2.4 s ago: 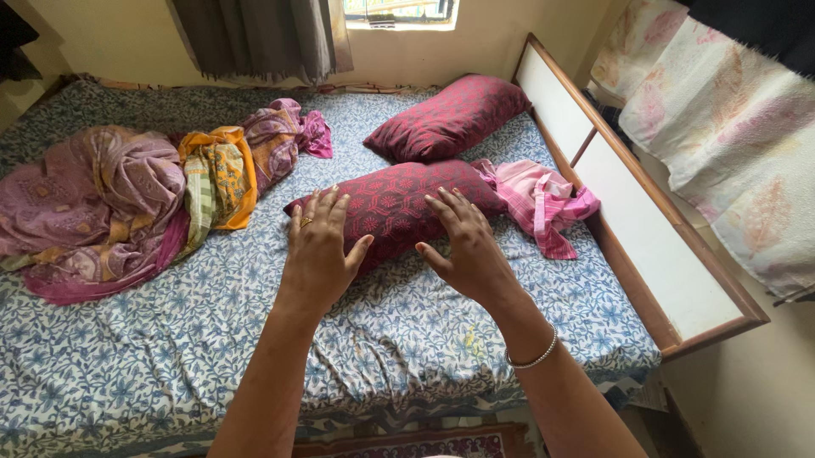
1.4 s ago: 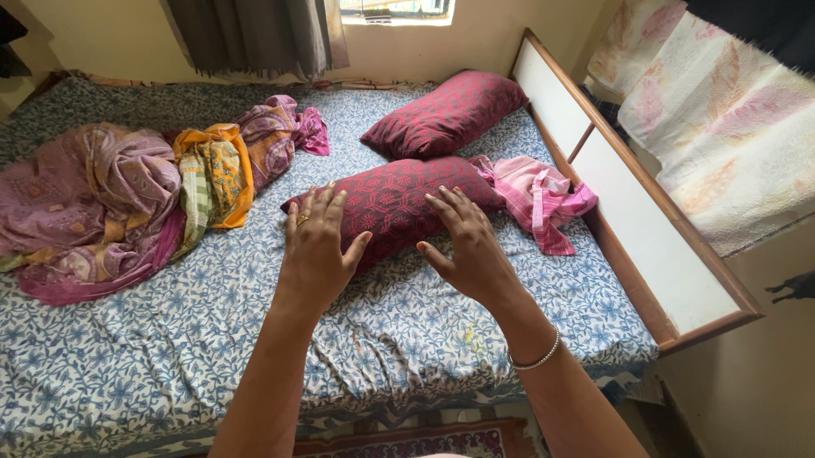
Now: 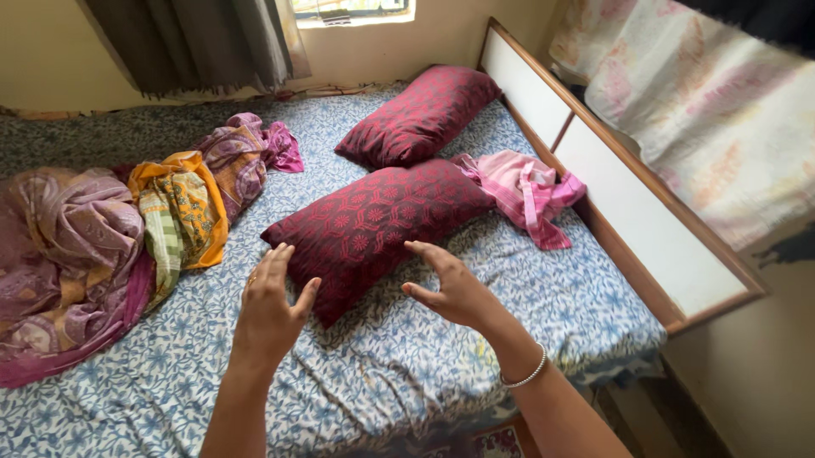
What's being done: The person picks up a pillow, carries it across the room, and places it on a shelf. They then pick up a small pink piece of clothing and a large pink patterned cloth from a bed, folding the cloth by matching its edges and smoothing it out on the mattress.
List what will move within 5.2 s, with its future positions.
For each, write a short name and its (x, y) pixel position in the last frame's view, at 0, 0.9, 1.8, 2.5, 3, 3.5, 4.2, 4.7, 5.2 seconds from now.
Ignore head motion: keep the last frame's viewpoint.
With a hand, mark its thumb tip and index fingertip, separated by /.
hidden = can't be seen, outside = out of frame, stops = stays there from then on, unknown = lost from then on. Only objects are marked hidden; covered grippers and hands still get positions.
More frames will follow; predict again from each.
maroon patterned pillow: (376, 229) (376, 229) (395, 187) (377, 278) (378, 271) (385, 272) (271, 457) outside hidden
left hand: (316, 278)/(288, 245) (339, 276)/(304, 259) (387, 254)/(320, 215) (367, 349)/(338, 350) (316, 351)/(305, 347) (326, 341)/(296, 372) outside unknown
right hand: (404, 288)/(408, 242) (428, 215)/(429, 247) (390, 146)/(400, 158) (375, 231)/(380, 247) (423, 228)/(396, 179) (463, 220)/(466, 194) (387, 326)/(393, 291) outside outside

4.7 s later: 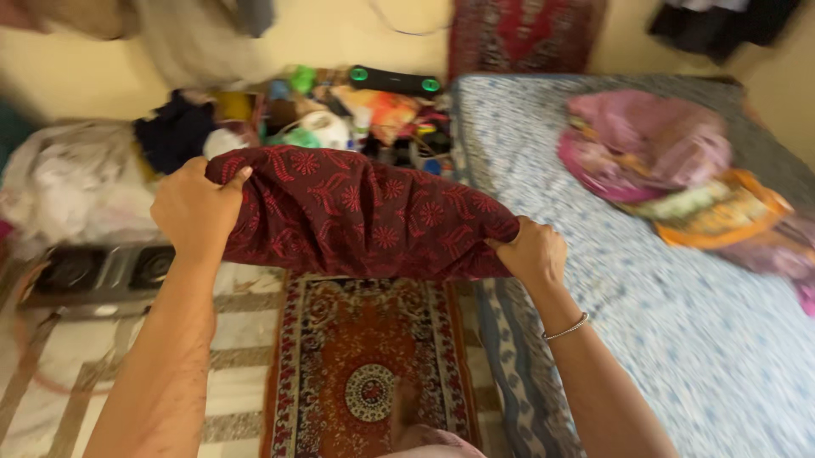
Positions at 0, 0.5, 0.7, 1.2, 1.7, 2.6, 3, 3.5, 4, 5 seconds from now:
maroon patterned pillow: (363, 214) (235, 158) (206, 132) (163, 79) (129, 23) outside (97, 2) (104, 47) (118, 61) (121, 41)
left hand: (250, 172)/(209, 185) (98, 133)/(59, 148) (73, 117)/(31, 132) (44, 74)/(8, 81) (23, 18)/outside outside (35, 66)/(9, 68) (90, 84)/(88, 105) (125, 104)/(107, 124) (250, 1)/(258, 22)
right hand: (485, 242)/(514, 235) (356, 159)/(382, 145) (328, 134)/(353, 120) (276, 86)/(297, 77) (246, 47)/(268, 39) (221, 2)/outside (192, 27)/outside (192, 84)/(188, 58) (186, 98)/(186, 86) (306, 52)/(324, 32)

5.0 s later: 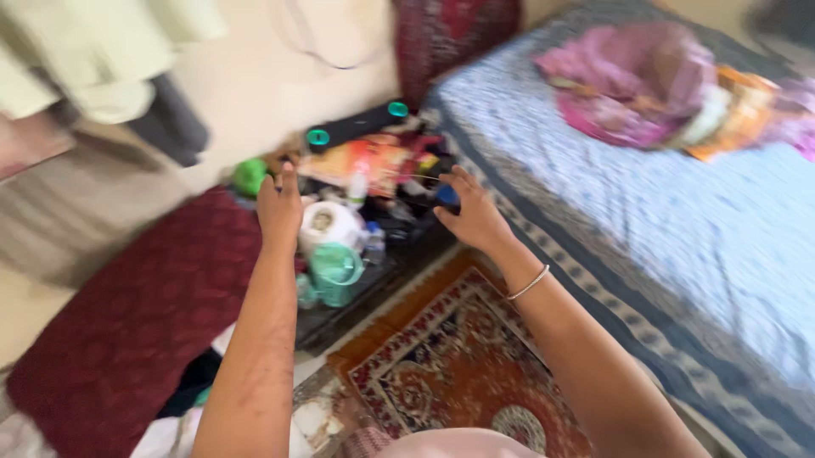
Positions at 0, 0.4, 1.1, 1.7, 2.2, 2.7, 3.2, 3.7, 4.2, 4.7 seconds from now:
left hand: (290, 171)/(284, 182) (573, 156)/(533, 155) outside/(812, 170) outside outside outside outside outside outside outside
right hand: (437, 213)/(442, 179) (700, 283)/(736, 256) outside outside outside outside outside outside outside outside

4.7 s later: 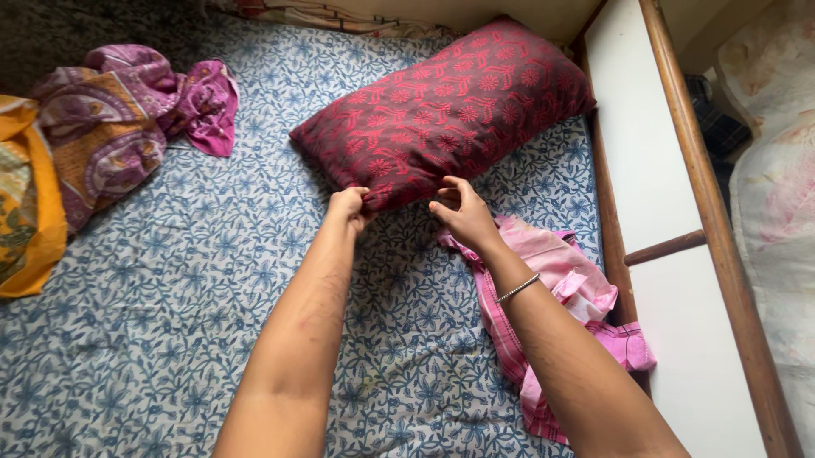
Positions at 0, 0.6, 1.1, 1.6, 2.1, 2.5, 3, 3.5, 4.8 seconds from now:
maroon patterned pillow: (446, 117) (442, 135) (307, 246) (306, 309) (269, 305) (259, 296) (232, 380) outside hidden
left hand: (367, 188)/(368, 190) (425, 162)/(420, 163) (329, 242)/(249, 149) (168, 330)/(108, 322) (129, 327)/(93, 350) (109, 322)/(50, 343) (254, 375)/(165, 321) outside unknown
right hand: (430, 204)/(440, 180) (448, 169)/(454, 142) (313, 225)/(316, 142) (394, 354)/(382, 271) (342, 322)/(307, 256) (322, 294)/(295, 251) (295, 343)/(269, 318) outside unknown

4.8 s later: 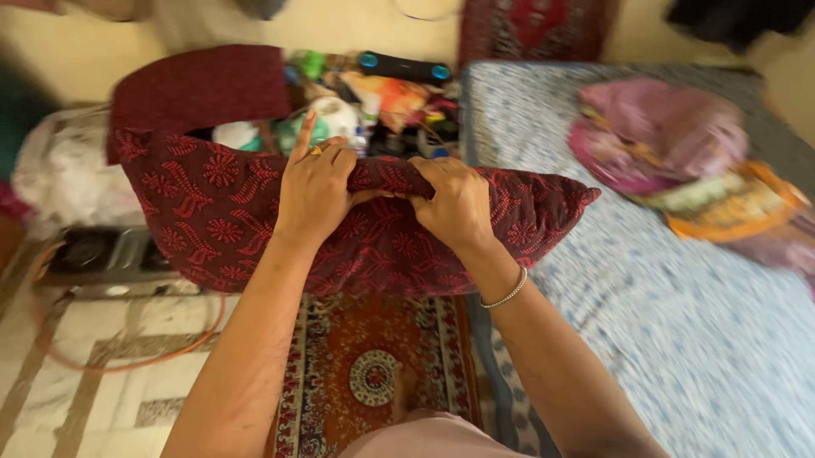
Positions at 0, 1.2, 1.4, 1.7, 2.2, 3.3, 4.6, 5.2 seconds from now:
maroon patterned pillow: (357, 223) (110, 79) (100, 49) (105, 7) (186, 58) (152, 20) hidden hidden
left hand: (385, 191)/(351, 162) (121, 61)/(74, 36) (111, 31)/(68, 5) outside (194, 106)/(184, 75) (247, 24)/(245, 3) (537, 167)/(559, 150) (698, 233)/(721, 223)
right hand: (416, 197)/(414, 160) (149, 57)/(130, 27) (138, 29)/(121, 0) outside (210, 54)/(206, 37) (257, 35)/(267, 11) (523, 240)/(567, 229) (674, 315)/(728, 320)

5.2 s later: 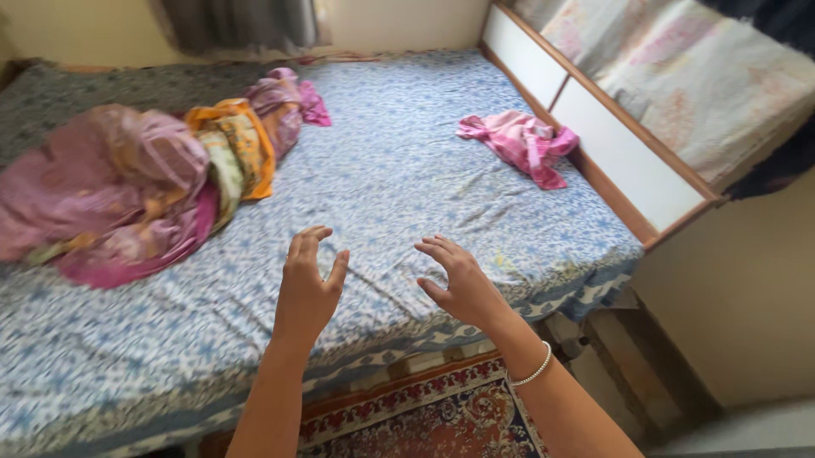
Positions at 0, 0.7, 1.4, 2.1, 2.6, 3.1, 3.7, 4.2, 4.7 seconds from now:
pink striped cloth: (516, 142) (516, 142) (516, 142) (509, 139) (498, 130) (517, 118) (537, 132) (530, 190) (493, 369)
small bright pink garment: (562, 142) (562, 142) (562, 142) (562, 142) (562, 142) (521, 130) (586, 67) (559, 104) (499, 310)
left hand: (344, 253)/(327, 231) (506, 144)/(493, 129) (526, 71)/(516, 60) (514, 101)/(497, 93) (499, 116)/(491, 106) (498, 108)/(500, 92) (517, 98)/(506, 76) (464, 161)/(467, 157) (423, 404)/(412, 403)
right hand: (418, 280)/(416, 244) (546, 185)/(543, 162) (569, 123)/(568, 106) (516, 160)/(517, 159) (505, 103)/(497, 108) (527, 158)/(529, 150) (539, 87)/(531, 74) (529, 167)/(487, 105) (431, 350)/(376, 306)

